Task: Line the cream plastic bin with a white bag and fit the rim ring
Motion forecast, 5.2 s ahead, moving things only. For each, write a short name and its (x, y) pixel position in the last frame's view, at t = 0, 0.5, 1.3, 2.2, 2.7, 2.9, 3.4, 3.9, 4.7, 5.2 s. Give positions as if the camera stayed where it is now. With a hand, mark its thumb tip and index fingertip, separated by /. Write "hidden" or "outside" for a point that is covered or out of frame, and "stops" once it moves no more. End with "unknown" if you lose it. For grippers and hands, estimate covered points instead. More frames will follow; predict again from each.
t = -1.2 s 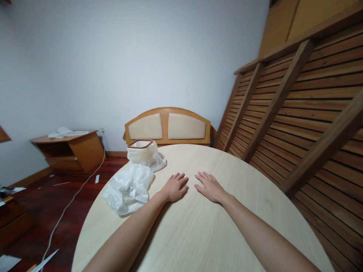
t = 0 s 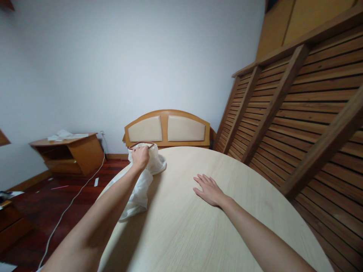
cream plastic bin: (143, 157) (165, 156) (185, 173) (192, 196) (192, 201) (192, 201) (192, 201) (194, 202) stops
white plastic bin liner: (155, 162) (168, 165) (189, 184) (195, 215) (195, 220) (197, 221) (196, 222) (198, 224) stops
brown rim ring: (141, 146) (162, 143) (183, 157) (190, 174) (189, 177) stops
left hand: (147, 150)/(148, 150) (166, 149)/(168, 147) (181, 167)/(185, 165) (186, 193)/(186, 156) (187, 198)/(185, 156) (186, 199)/(184, 158) (185, 199)/(181, 161) stops
right hand: (194, 189)/(194, 179) (194, 189)/(194, 178) (211, 161)/(207, 165) (193, 192)/(190, 160) (192, 199)/(187, 162) (191, 199)/(186, 163) (189, 197)/(188, 167) (194, 200)/(188, 167) (190, 199)/(185, 167) (190, 198)/(184, 167)

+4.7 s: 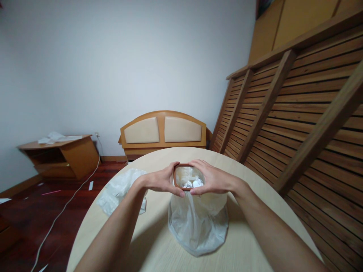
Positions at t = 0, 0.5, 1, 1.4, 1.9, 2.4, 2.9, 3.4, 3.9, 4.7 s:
brown rim ring: (190, 177) (190, 177) (190, 176) (190, 176) (192, 176) (191, 174) (192, 175) (191, 174) (191, 171) (196, 172)
left hand: (184, 198)/(181, 162) (183, 199)/(181, 161) (183, 199)/(182, 163) (183, 198)/(184, 163) (187, 196)/(181, 157) (186, 191)/(182, 155) (185, 190)/(180, 155) (184, 188)/(180, 155) (185, 184)/(180, 152) (188, 192)/(187, 153)
right hand: (190, 197)/(183, 167) (189, 196)/(183, 166) (189, 196)/(183, 165) (189, 196)/(184, 164) (195, 197)/(190, 162) (194, 195)/(187, 165) (199, 196)/(188, 162) (196, 195)/(185, 160) (196, 195)/(185, 161) (198, 194)/(190, 156)

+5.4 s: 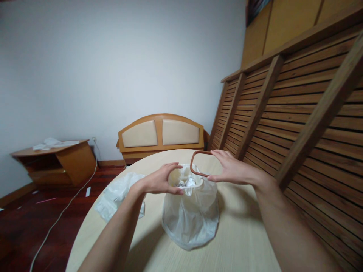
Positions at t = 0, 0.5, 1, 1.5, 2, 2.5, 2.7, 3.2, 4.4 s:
cream plastic bin: (188, 196) (178, 186) stops
white plastic bin liner: (191, 214) (181, 201) (181, 198) (182, 196) (183, 198) (183, 198) (183, 198) (183, 198) (182, 191)
brown rim ring: (206, 164) (214, 167) (217, 175) (219, 175) (222, 175) (230, 174) (226, 173) stops
left hand: (183, 195)/(182, 167) (175, 182)/(172, 163) (176, 181)/(172, 163) (178, 180)/(177, 167) (168, 188)/(165, 173) (169, 190)/(166, 174) (167, 188)/(166, 175) (167, 192)/(166, 176) (178, 214)/(182, 211)
right hand: (207, 178)/(207, 153) (209, 176)/(218, 159) (212, 180)/(224, 173) (213, 180)/(221, 169) (223, 183)/(217, 182) (216, 181)/(219, 175) (216, 181)/(218, 176) (206, 179)/(206, 182) (200, 207)/(197, 209)

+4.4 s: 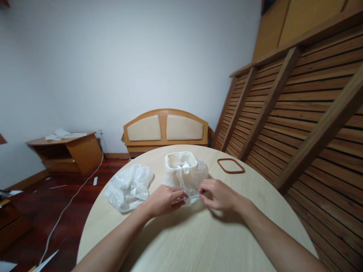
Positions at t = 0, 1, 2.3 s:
left hand: (182, 202)/(186, 200) (166, 176)/(167, 177) (172, 179)/(174, 180)
right hand: (203, 197)/(200, 198) (205, 177)/(200, 176) (201, 175)/(197, 174)

